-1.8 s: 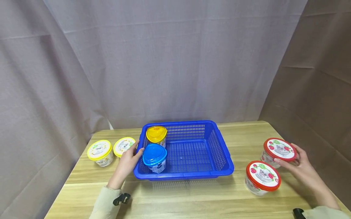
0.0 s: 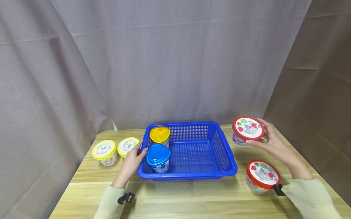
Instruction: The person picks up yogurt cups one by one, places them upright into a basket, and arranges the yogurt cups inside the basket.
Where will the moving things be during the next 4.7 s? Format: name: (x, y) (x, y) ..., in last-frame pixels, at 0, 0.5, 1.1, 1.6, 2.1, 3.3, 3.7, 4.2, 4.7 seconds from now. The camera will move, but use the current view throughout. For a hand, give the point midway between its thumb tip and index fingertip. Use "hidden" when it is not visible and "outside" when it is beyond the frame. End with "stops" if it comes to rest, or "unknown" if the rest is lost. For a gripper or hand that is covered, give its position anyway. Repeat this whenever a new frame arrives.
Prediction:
red-lidded strawberry yogurt cup: (247, 131) (242, 134) (240, 133) (235, 134) (228, 134) (204, 144) (200, 148) (196, 152) (193, 157)
right hand: (259, 129) (254, 133) (252, 132) (246, 132) (239, 132) (213, 141) (209, 145) (204, 149) (201, 153)

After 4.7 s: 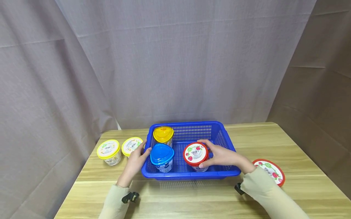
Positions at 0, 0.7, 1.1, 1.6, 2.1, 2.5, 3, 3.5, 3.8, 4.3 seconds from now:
red-lidded strawberry yogurt cup: (196, 156) (194, 158) (193, 158) (190, 158) (188, 158) stops
right hand: (204, 153) (203, 154) (202, 154) (201, 153) (201, 154) (201, 155) (204, 151) (211, 147) (217, 143) (230, 139)

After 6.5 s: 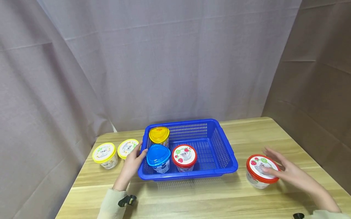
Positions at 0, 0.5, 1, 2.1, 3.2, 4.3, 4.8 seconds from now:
red-lidded strawberry yogurt cup: (262, 171) (262, 171) (262, 171) (261, 171) (260, 168) (255, 143) (247, 133)
right hand: (269, 157) (271, 162) (271, 165) (272, 167) (273, 162) (268, 138) (259, 130)

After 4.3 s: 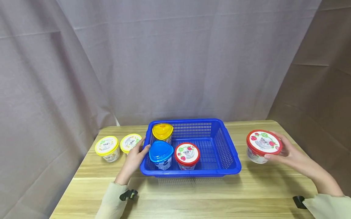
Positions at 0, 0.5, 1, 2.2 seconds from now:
red-lidded strawberry yogurt cup: (263, 146) (256, 135) (244, 127) (208, 115)
right hand: (273, 142) (264, 133) (254, 124) (217, 111)

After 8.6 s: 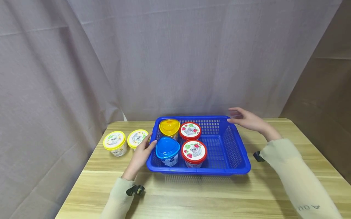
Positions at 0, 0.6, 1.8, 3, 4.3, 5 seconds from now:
left hand: (161, 136) (161, 136) (160, 136) (155, 140) (117, 138) (116, 142)
right hand: (233, 115) (241, 122) (239, 130) stops

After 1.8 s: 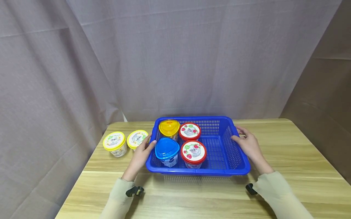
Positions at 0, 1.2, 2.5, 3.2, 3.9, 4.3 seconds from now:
left hand: (160, 136) (154, 141) (117, 138) (116, 143) stops

